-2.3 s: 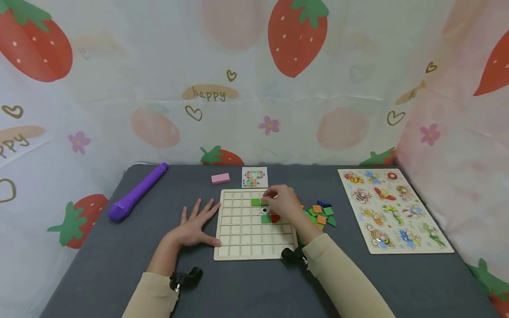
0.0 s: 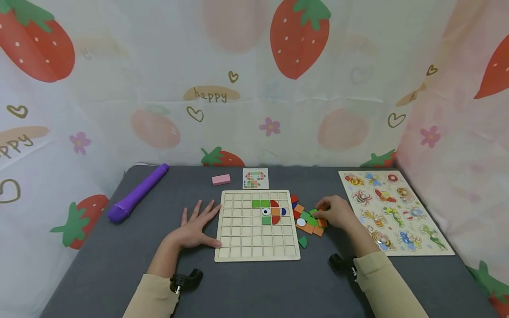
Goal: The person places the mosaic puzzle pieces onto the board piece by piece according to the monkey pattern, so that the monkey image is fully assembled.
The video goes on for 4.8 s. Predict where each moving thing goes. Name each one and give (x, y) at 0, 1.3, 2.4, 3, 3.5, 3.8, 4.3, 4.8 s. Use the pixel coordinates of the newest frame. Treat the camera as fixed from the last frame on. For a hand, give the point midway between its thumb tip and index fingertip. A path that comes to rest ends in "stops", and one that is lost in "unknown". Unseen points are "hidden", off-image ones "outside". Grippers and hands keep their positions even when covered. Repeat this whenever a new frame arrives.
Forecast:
light green square tile: (313, 213) (270, 201) (247, 204) stops
right hand: (307, 208) (267, 198) (244, 199) (245, 197) (256, 198) (265, 199) (278, 198) (288, 194)

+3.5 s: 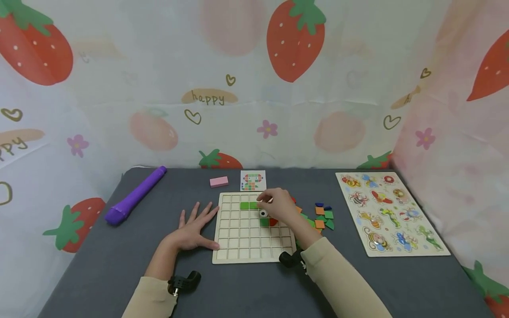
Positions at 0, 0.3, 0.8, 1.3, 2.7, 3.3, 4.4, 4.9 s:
red quarter-circle tile: (293, 201) (293, 201) (293, 201) (292, 201) (278, 199) (258, 201) (235, 206) (235, 207)
right hand: (254, 200) (262, 201) (275, 199) (286, 195) (274, 193) (256, 196) (233, 200) (234, 198)

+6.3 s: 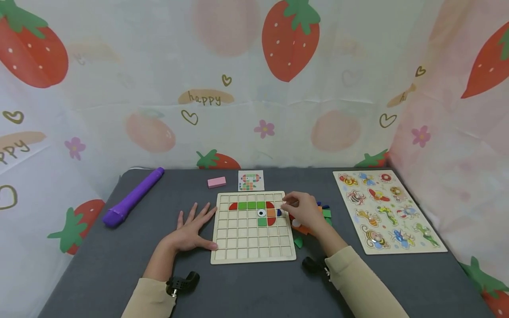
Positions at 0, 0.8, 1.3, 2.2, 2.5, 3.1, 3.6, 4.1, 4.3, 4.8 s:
orange square tile: hidden (295, 211) (295, 210) (275, 199) (261, 202) (239, 212) (233, 213) stops
right hand: (277, 200) (289, 204) (290, 206) (272, 199) (259, 201) (238, 205) (231, 207) (233, 208) (241, 202) (259, 198)

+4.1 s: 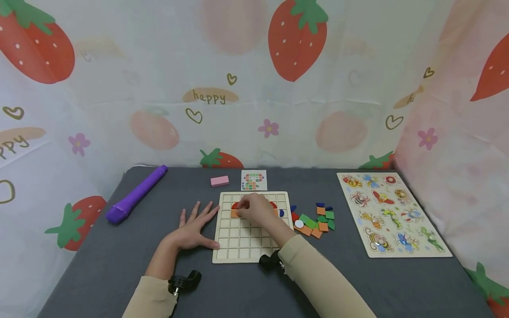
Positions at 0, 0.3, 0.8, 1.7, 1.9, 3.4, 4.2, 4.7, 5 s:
dark blue semicircle tile: (293, 208) (293, 208) (293, 208) (293, 208) (294, 207) (271, 203) (239, 211) (229, 213) (228, 214)
right hand: (235, 207) (243, 202) (262, 198) (286, 202) (286, 204) (268, 198) (237, 205) (226, 206) (225, 207)

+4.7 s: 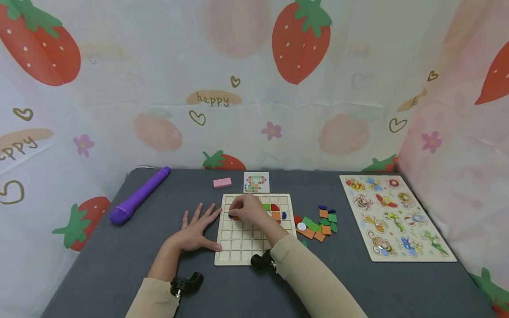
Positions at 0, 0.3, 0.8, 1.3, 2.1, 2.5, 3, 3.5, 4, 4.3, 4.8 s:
white round eye tile: (301, 226) (301, 226) (301, 226) (301, 226) (301, 226) (301, 226) (301, 227) (302, 218) (293, 212) (283, 210) (268, 208)
right hand: (228, 208) (228, 208) (232, 204) (247, 203) (273, 204) (288, 206) (293, 221) (295, 215) (286, 207) (278, 205) (266, 203)

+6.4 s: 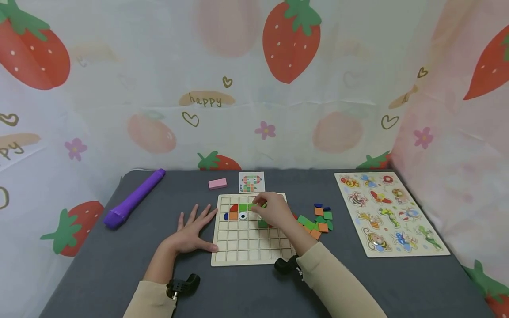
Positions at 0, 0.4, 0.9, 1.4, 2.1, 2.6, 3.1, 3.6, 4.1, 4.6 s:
light green square tile: (309, 225) (309, 225) (309, 225) (309, 225) (309, 224) (309, 223) (293, 218) (264, 215) (247, 221) (243, 224)
right hand: (249, 202) (264, 202) (282, 205) (294, 212) (299, 219) (299, 220) (284, 209) (261, 209) (246, 214) (240, 218)

